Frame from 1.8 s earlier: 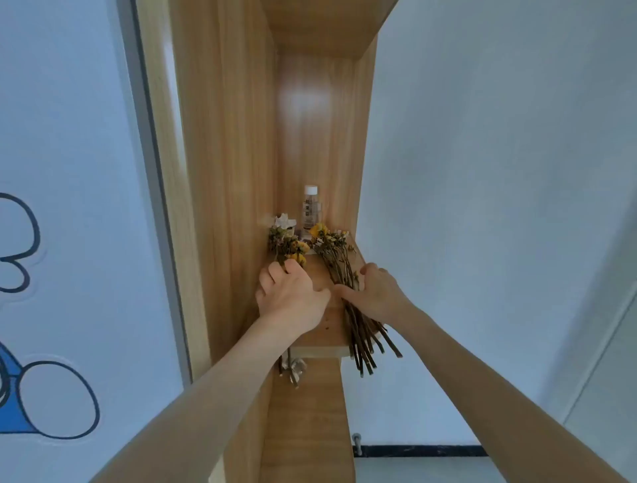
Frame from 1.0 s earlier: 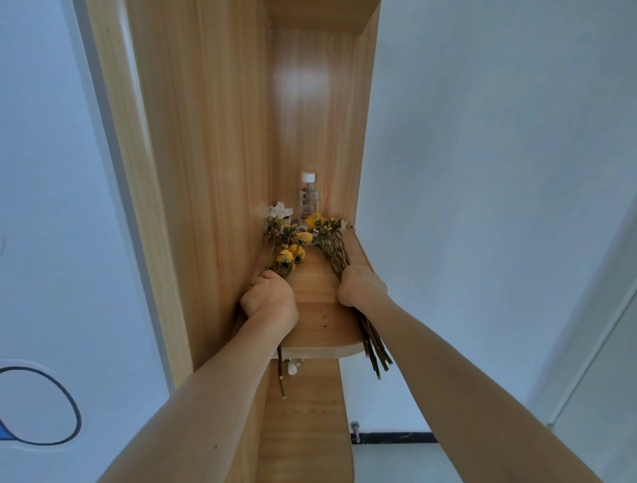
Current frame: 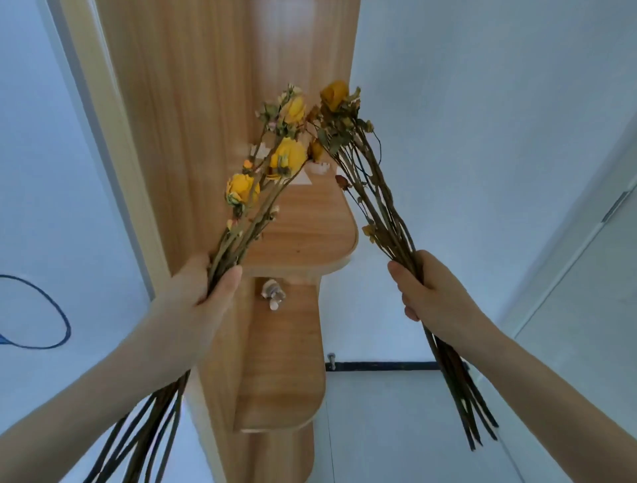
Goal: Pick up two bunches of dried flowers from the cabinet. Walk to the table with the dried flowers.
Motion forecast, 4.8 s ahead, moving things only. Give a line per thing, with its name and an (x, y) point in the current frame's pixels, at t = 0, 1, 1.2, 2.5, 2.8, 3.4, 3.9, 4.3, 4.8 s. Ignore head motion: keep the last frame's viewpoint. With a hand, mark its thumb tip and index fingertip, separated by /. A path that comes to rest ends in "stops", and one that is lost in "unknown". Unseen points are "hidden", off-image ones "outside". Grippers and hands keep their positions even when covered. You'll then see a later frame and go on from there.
bunch of dried yellow roses: (219, 269) outside outside outside hidden hidden hidden hidden hidden
bunch of dried roses with dark stems: (403, 254) outside outside hidden hidden hidden hidden hidden hidden
left hand: (238, 261)/(232, 281) outside outside outside unknown
right hand: (387, 260)/(394, 276) outside outside unknown

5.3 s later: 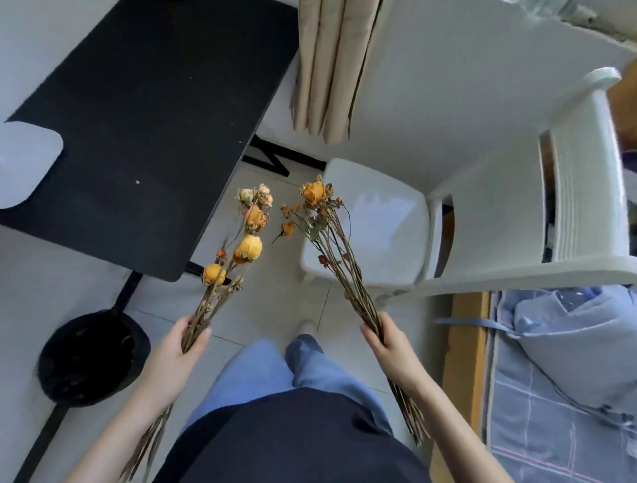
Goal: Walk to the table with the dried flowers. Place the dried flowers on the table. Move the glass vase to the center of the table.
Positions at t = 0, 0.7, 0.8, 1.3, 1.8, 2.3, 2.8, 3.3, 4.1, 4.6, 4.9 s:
bunch of dried yellow roses: (201, 315) (166, 193) (155, 175) (125, 97) (174, 49) (207, 23) (223, 30) stops
bunch of dried roses with dark stems: (365, 307) (321, 172) (309, 151) (255, 60) (234, 9) (229, 12) (229, 20) stops
left hand: (211, 328)/(209, 315) (174, 204)/(177, 203) (165, 184)/(167, 183) (139, 101)/(140, 102) (182, 45)/(186, 50) (219, 18)/(214, 23) (217, 21)/(213, 45) outside outside outside outside
right hand: (361, 325)/(369, 333) (319, 190)/(332, 196) (307, 171)/(319, 176) (253, 74)/(259, 78) (236, 15)/(237, 20) (229, 15)/(224, 18) (228, 27)/(222, 27) outside outside outside outside

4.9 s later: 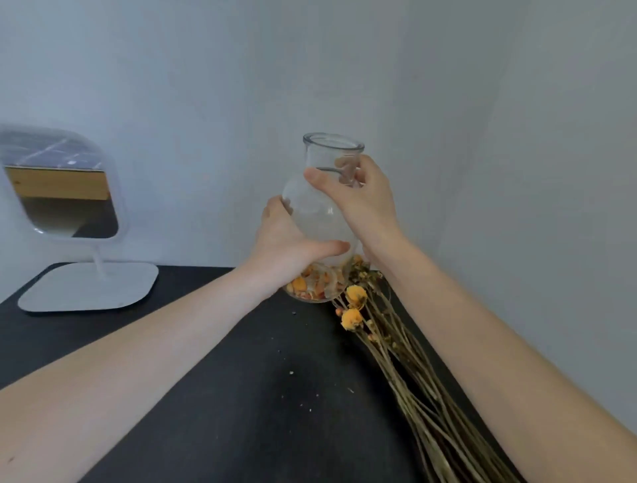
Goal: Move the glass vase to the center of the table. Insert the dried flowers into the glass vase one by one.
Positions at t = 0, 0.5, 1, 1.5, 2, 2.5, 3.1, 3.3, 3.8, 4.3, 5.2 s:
clear glass vase with petals: (320, 221) (213, 334) (217, 346) (214, 349) (221, 347) stops
short-stemmed dried yellow rose: hidden hidden hidden hidden hidden hidden (387, 374) (388, 373) (389, 355) (402, 272) (67, 62)
long-stemmed dried brownish rose: hidden hidden hidden hidden hidden (393, 355) (410, 347) (417, 345) (446, 348) (450, 308) (346, 191)
left hand: (352, 244)/(298, 203) (246, 371)/(199, 301) (250, 386)/(201, 310) (226, 404)/(152, 332) (363, 356)/(371, 357) (374, 345)/(372, 359) (376, 337)/(367, 351) (379, 339)/(367, 350) (382, 309)/(375, 321) (382, 215)/(390, 231) outside
right hand: (307, 168)/(331, 164) (182, 285)/(217, 259) (186, 307)/(226, 278) (205, 312)/(247, 267) (416, 296)/(417, 300) (369, 333)/(377, 341) (395, 320)/(400, 335) (398, 314)/(404, 329) (419, 297)/(418, 310) (437, 253)/(446, 270) (337, 137)/(352, 157)

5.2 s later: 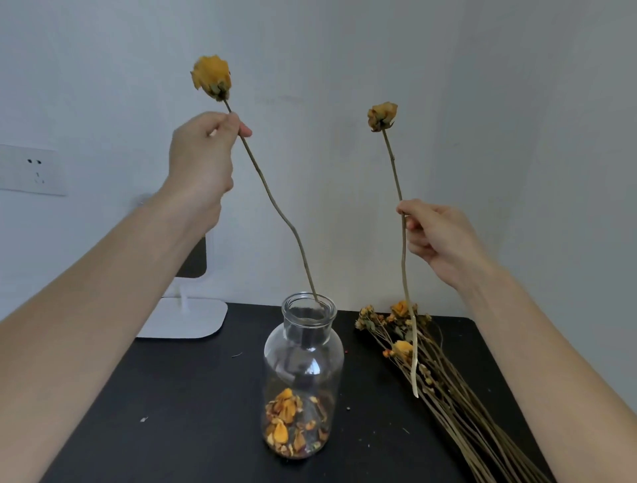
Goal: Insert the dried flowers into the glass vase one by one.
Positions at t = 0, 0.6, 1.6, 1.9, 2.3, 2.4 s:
short-stemmed dried yellow rose: (267, 189) (302, 330) stops
long-stemmed dried brownish rose: (404, 249) (391, 248) (357, 253) (340, 280) (335, 293) (335, 294)
left hand: (233, 112)/(251, 131) (294, 270)/(300, 281) (336, 346)/(313, 303) (334, 345)/(320, 306) (339, 341)/(320, 305) (339, 340)/(320, 303)
right hand: (396, 207)/(410, 224) (389, 213)/(391, 226) (361, 239)/(355, 242) (336, 283)/(335, 282) (338, 259)/(340, 270) (340, 262)/(342, 273)

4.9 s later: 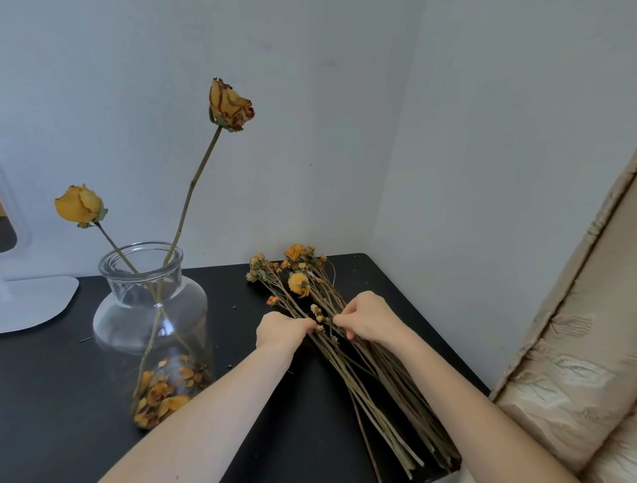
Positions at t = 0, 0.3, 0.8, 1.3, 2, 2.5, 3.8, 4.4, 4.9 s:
small dried orange rose on branched stem: (314, 339) (310, 317) (306, 270) (158, 252) outside (121, 285) stops
dried yellow rose: (348, 344) (358, 328) (385, 307) (331, 256) (287, 263) (280, 242) (194, 178) (173, 254) (164, 252)
left hand: (314, 322)/(306, 330) (312, 304)/(307, 311) (302, 239)/(309, 249) (141, 185)/(165, 209) outside (110, 259)/(108, 253) (189, 290)/(155, 255) (189, 291)/(159, 253) (172, 297)/(153, 264)
right hand: (335, 317)/(342, 333) (340, 300)/(345, 318) (365, 253)/(374, 276) (320, 199)/(324, 221) (277, 200)/(275, 217) (280, 188)/(273, 203) (199, 159)/(193, 165) (166, 210)/(167, 226) (162, 213)/(162, 226)

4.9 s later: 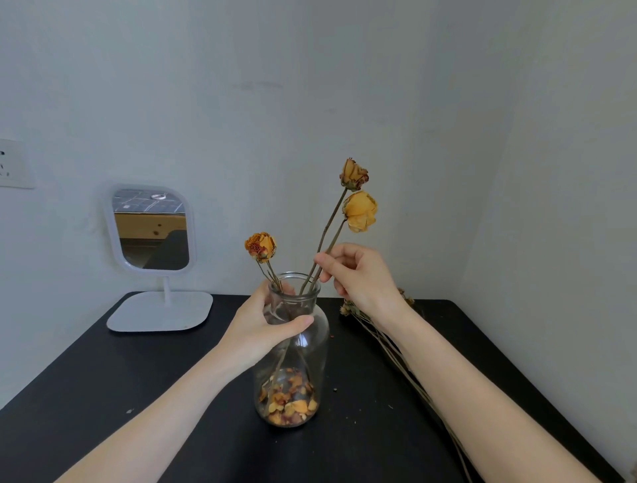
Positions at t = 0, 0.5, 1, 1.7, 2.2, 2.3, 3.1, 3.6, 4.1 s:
dried leafy sprig with pale stem: hidden hidden (418, 383) (422, 377) (408, 358) (406, 359) (390, 356) (407, 339) (361, 173)
dried bud sprig with brown stem: hidden hidden hidden hidden (452, 386) (451, 386) (467, 338) (479, 315) (445, 284)
left hand: (315, 319)/(299, 292) (314, 380)/(305, 362) (407, 362)/(403, 371) (406, 348)/(408, 363) (393, 318)/(398, 326) (389, 318)/(395, 325) (380, 310)/(387, 314) (407, 294)/(415, 300) (353, 167)/(373, 187)
right hand: (317, 254)/(317, 265) (355, 275)/(352, 269) (453, 346)/(454, 347) (426, 366)/(436, 363) (434, 367)/(439, 371) (433, 367)/(438, 368) (453, 303)/(452, 314) (473, 278)/(478, 294) (441, 243)/(444, 257)

